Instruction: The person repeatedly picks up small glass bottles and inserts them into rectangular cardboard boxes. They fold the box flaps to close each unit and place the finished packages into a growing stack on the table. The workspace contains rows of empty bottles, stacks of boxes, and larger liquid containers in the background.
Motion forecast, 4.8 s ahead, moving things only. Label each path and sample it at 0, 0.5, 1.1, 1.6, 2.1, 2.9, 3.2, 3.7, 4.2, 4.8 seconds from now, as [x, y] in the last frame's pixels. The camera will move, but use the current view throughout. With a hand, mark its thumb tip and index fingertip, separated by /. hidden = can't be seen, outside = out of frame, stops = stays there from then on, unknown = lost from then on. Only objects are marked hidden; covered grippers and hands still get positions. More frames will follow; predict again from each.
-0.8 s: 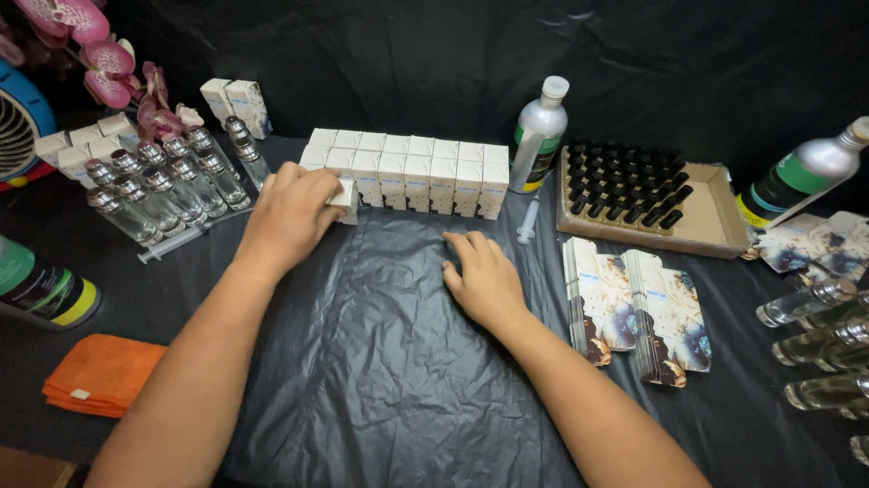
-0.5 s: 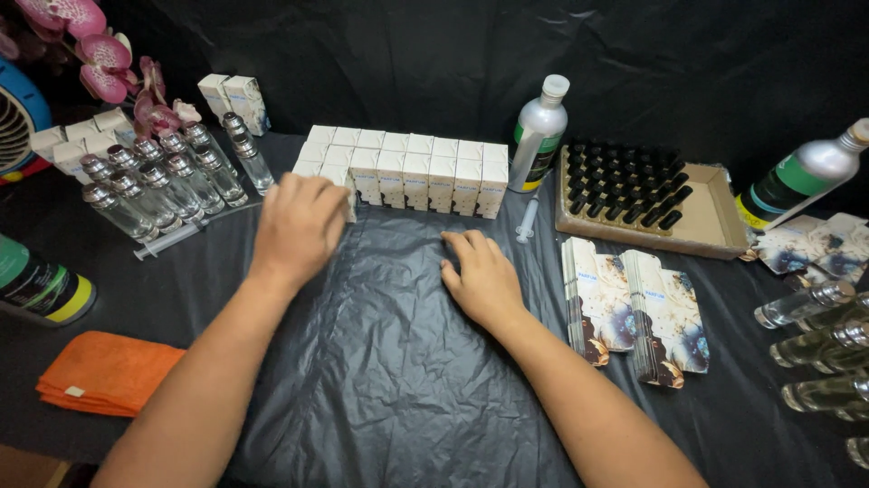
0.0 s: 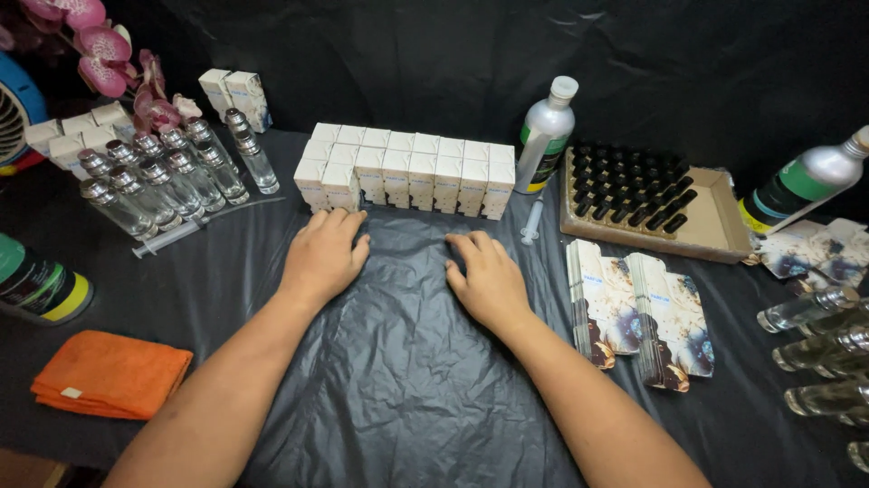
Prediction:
unfolded floral printed carton: [676, 319] [676, 319] [676, 319] [676, 319] [676, 319] [676, 319] [676, 319] [676, 319] [674, 316] [649, 269]
left hand: [368, 237]/[362, 219] [366, 236]/[361, 220] [367, 235]/[361, 219] [366, 235]/[361, 218] [366, 237]/[360, 219] [366, 236]/[361, 218] [379, 240]/[372, 227] [439, 261]/[437, 249] [432, 266]/[435, 263] [438, 265]/[444, 266]
right hand: [451, 265]/[450, 240] [452, 264]/[450, 241] [451, 263]/[450, 242] [451, 265]/[450, 242] [451, 264]/[449, 244] [451, 265]/[449, 246] [461, 261]/[458, 239] [630, 251]/[640, 233] [668, 289]/[680, 273] [669, 229]/[673, 225]

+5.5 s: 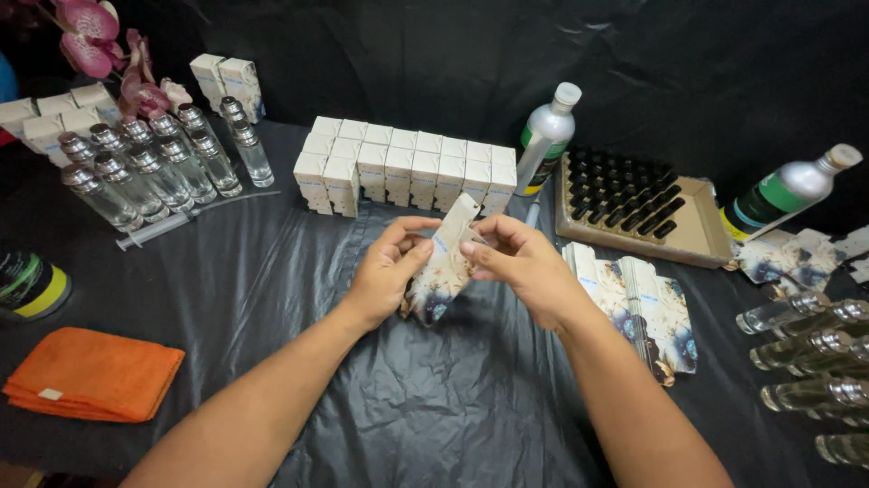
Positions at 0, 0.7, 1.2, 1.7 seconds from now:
unfolded floral printed carton: [444, 263] [473, 257] [466, 245] [467, 246]
left hand: [429, 241]/[438, 222] [463, 288]/[463, 276] [458, 273]/[460, 269] [457, 271]/[458, 268]
right hand: [457, 247]/[463, 242] [473, 219]/[502, 201] [457, 240]/[459, 232] [453, 240]/[454, 233]

